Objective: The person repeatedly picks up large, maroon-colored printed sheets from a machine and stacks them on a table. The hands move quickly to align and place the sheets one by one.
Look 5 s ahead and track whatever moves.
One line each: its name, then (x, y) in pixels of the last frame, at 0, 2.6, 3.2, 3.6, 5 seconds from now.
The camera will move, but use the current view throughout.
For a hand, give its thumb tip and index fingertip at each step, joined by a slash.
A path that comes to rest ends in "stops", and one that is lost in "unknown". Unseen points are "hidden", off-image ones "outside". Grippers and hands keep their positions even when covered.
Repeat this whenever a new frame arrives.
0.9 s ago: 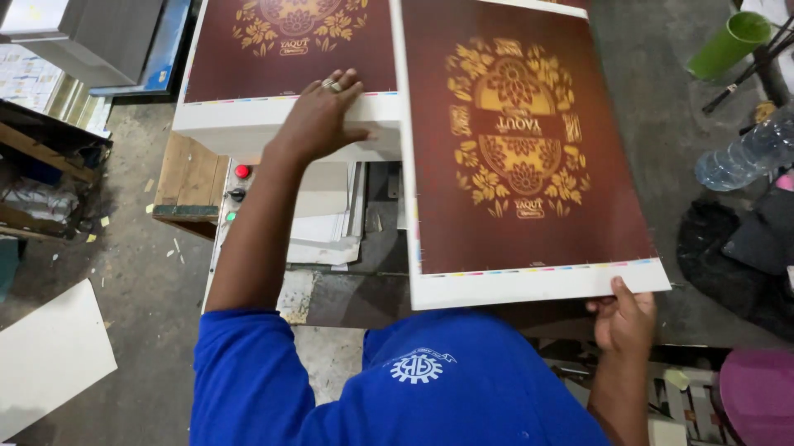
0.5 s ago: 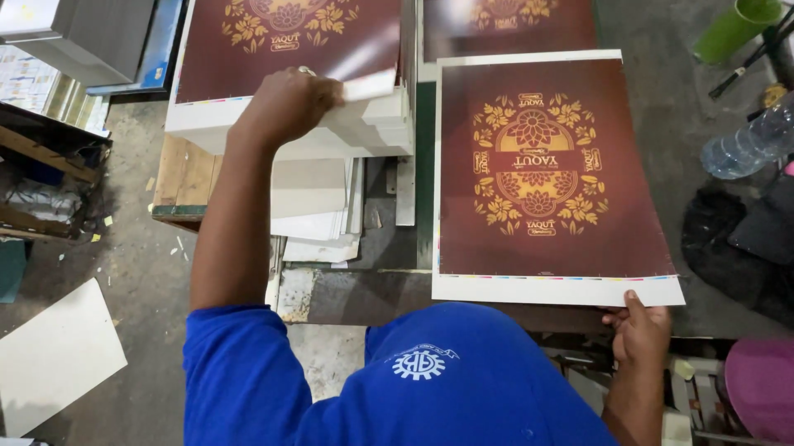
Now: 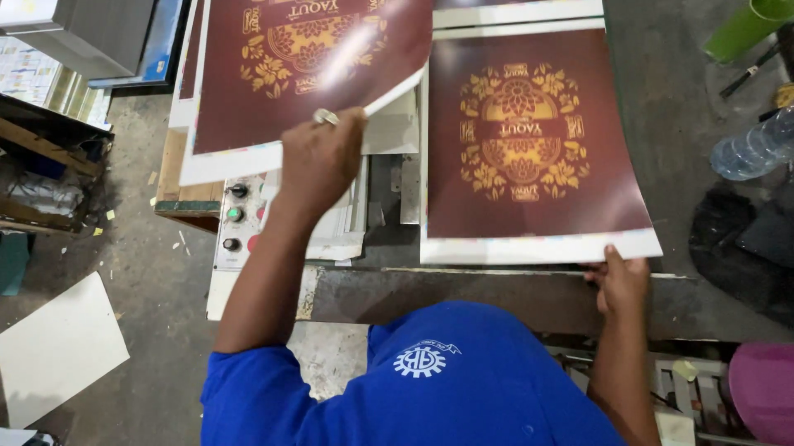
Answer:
maroon printed sheet: (310, 56) (488, 55) (485, 23) (485, 23) hidden
maroon printed sheet: hidden (296, 3) (296, 3) outside (522, 80)
left hand: (356, 119)/(357, 118) (339, 360)/(332, 357) (348, 115)/(314, 64) (298, 72)/(302, 69) (305, 103)/(300, 95)
right hand: (607, 248)/(612, 240) (593, 173)/(595, 170) (553, 239)/(560, 220) (503, 253)/(500, 232) (575, 176)/(571, 172)

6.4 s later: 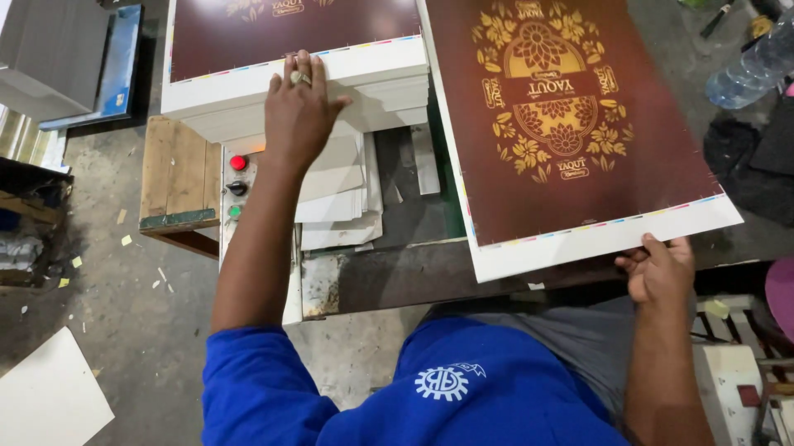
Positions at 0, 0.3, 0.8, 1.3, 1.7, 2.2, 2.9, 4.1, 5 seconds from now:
maroon printed sheet: (556, 105) (545, 102) (510, 8) outside hidden hidden hidden hidden hidden
maroon printed sheet: (292, 27) (299, 15) outside (443, 28) (572, 76) (550, 93) outside stops
maroon printed sheet: hidden hidden hidden outside outside outside outside (551, 109) outside
maroon printed sheet: hidden hidden hidden hidden hidden hidden (188, 2) outside (439, 20)
left hand: (350, 101)/(310, 59) (337, 88)/(314, 72) (310, 60)/(310, 53) (502, 206)/(503, 175) (370, 83)/(315, 19) (341, 80)/(313, 63) (463, 152)/(459, 126) (338, 84)/(304, 74) (489, 208)/(494, 183)
right hand: (646, 233)/(653, 221) (624, 202)/(631, 189) (570, 93)/(564, 93) (528, 191)/(520, 176) (669, 242)/(669, 229) (631, 201)/(628, 191) (535, 206)/(525, 175) (631, 227)/(632, 212) (551, 202)/(539, 184)

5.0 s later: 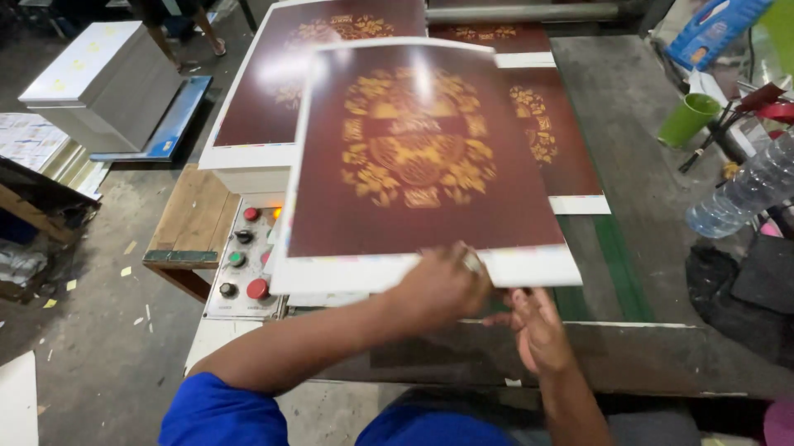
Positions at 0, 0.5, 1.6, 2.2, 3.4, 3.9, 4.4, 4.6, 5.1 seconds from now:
maroon printed sheet: (419, 142) (533, 216) (522, 177) (522, 177) hidden hidden hidden hidden hidden
maroon printed sheet: (270, 81) (270, 81) (331, 113) (271, 100) (535, 239) (513, 153) (567, 148) hidden hidden
maroon printed sheet: hidden hidden hidden (364, 109) (322, 131) (329, 113) (443, 146) (487, 165) (546, 251)
left hand: (464, 291)/(470, 270) (375, 185)/(354, 140) (354, 172)/(327, 168) (307, 93)/(318, 92) (345, 166)/(337, 165) (344, 175)/(337, 177) (460, 291)/(469, 259) (457, 259)/(459, 212) (355, 172)/(330, 139)
right hand: (522, 296)/(514, 279) (648, 378)/(651, 368) (596, 283)/(613, 278) (564, 346)/(557, 323) (621, 351)/(626, 343) (577, 225)/(567, 226) (519, 292)/(509, 272) (575, 302)/(580, 288) (649, 379)/(650, 369)

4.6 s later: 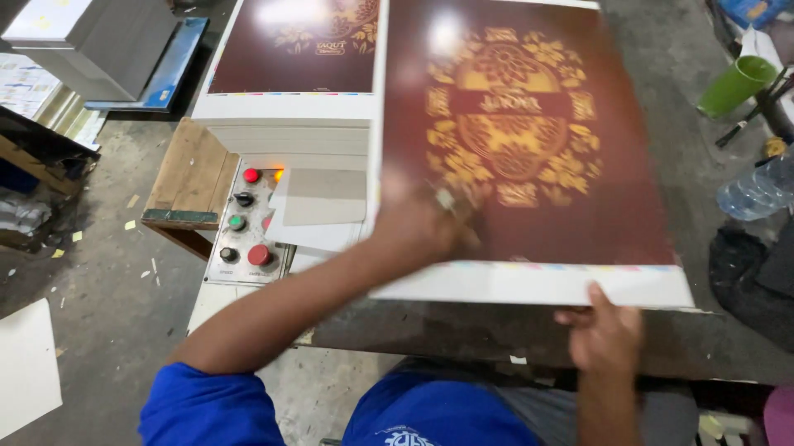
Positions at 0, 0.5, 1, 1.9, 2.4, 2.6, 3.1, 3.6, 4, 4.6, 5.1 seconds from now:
maroon printed sheet: (515, 130) (568, 228) (546, 163) (536, 76) (536, 76) (536, 76) hidden hidden hidden hidden hidden
maroon printed sheet: (298, 43) (298, 43) (355, 68) (450, 139) (571, 211) (566, 233) (552, 170) (577, 149) (577, 149) (577, 149) hidden
maroon printed sheet: hidden hidden hidden (265, 51) (265, 51) (327, 70) (342, 57) (399, 100) (476, 155) (573, 244) (548, 186)
maroon printed sheet: hidden hidden hidden hidden hidden hidden hidden (245, 80) (245, 80) (328, 69) (330, 64)
left hand: (474, 236)/(481, 185) (365, 129)/(339, 90) (356, 115)/(347, 91) (478, 306)/(489, 277) (362, 149)/(337, 94) (349, 120)/(335, 99) (346, 99)/(339, 97) (427, 184)/(429, 164) (472, 268)/(466, 225) (355, 129)/(330, 91) (352, 122)/(344, 93)
right hand: (594, 285)/(601, 270) (659, 364)/(661, 354) (619, 254)/(615, 249) (534, 289)/(530, 280) (671, 378)/(671, 370) (669, 375)/(675, 356) (621, 262)/(626, 252) (549, 297)/(549, 273) (578, 301)/(574, 294) (661, 402)/(664, 396) (613, 289)/(617, 279)

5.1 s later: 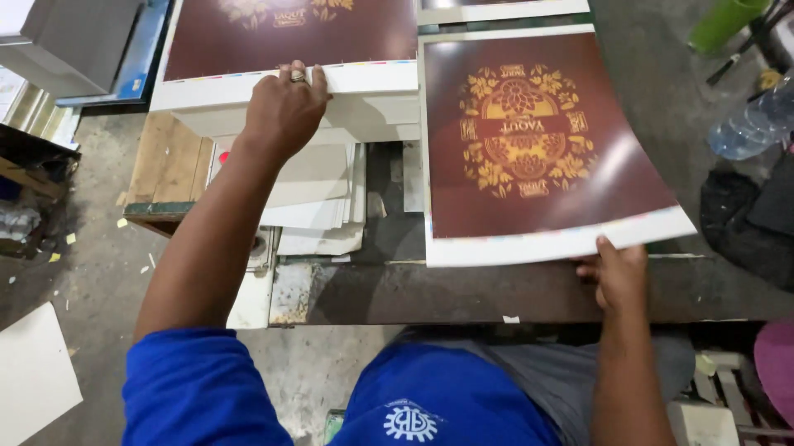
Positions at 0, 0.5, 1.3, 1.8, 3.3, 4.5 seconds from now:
maroon printed sheet: (528, 136) (513, 79) (513, 79) (513, 79) hidden hidden
maroon printed sheet: (292, 30) outside (518, 118) (541, 176) hidden hidden
maroon printed sheet: hidden hidden (272, 24) (302, 34) (531, 139) (533, 100)
maroon printed sheet: hidden hidden hidden hidden (284, 38) (351, 54)
left hand: (324, 92)/(312, 62) (304, 75)/(304, 70) (365, 103)/(337, 45) (323, 107)/(308, 60) (350, 121)/(313, 53) (380, 134)/(377, 117)
right hand: (603, 236)/(607, 226) (574, 245)/(582, 229) (618, 285)/(621, 272) (630, 303)/(634, 288) (638, 293)/(646, 278) (578, 250)/(576, 231)

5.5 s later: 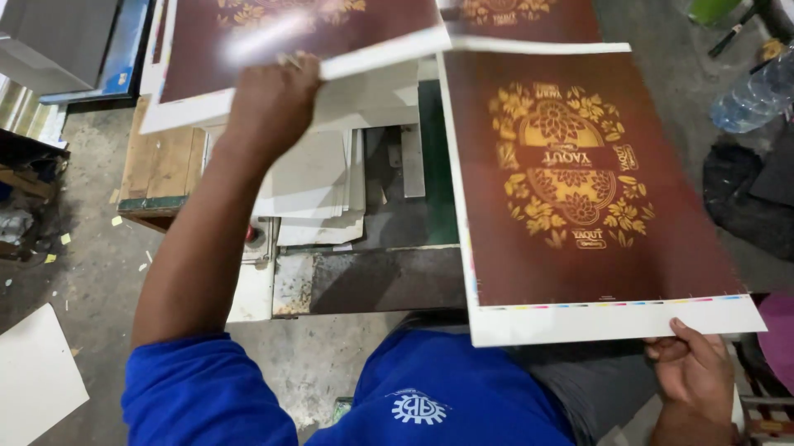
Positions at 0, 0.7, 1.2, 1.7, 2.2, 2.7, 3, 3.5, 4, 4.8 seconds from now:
maroon printed sheet: (573, 176) (528, 120) (514, 60) (514, 60) hidden hidden hidden hidden hidden hidden
maroon printed sheet: (298, 31) (294, 17) outside (411, 53) (487, 73) (568, 165) (539, 136) (508, 51) stops
maroon printed sheet: hidden hidden (376, 55) (376, 55) (376, 55) (284, 47) (273, 48) outside (433, 62) (574, 163)
maroon printed sheet: hidden hidden hidden hidden hidden hidden hidden (335, 63) (335, 63) (282, 64)
left hand: (309, 77)/(300, 78) (313, 106)/(307, 92) (305, 53)/(296, 46) (471, 248)/(469, 195) (383, 145)/(388, 122) (286, 99)/(293, 85) (296, 129)/(290, 91) (233, 78)/(243, 83) (452, 229)/(463, 206) (369, 173)/(327, 112)
right hand: (676, 319)/(673, 323) (621, 223)/(612, 216) (604, 263)/(603, 241) (540, 227)/(549, 185) (600, 233)/(604, 217) (670, 314)/(670, 306) (632, 253)/(637, 238) (597, 148)/(593, 141) (515, 234)/(515, 191) (656, 312)/(662, 305)

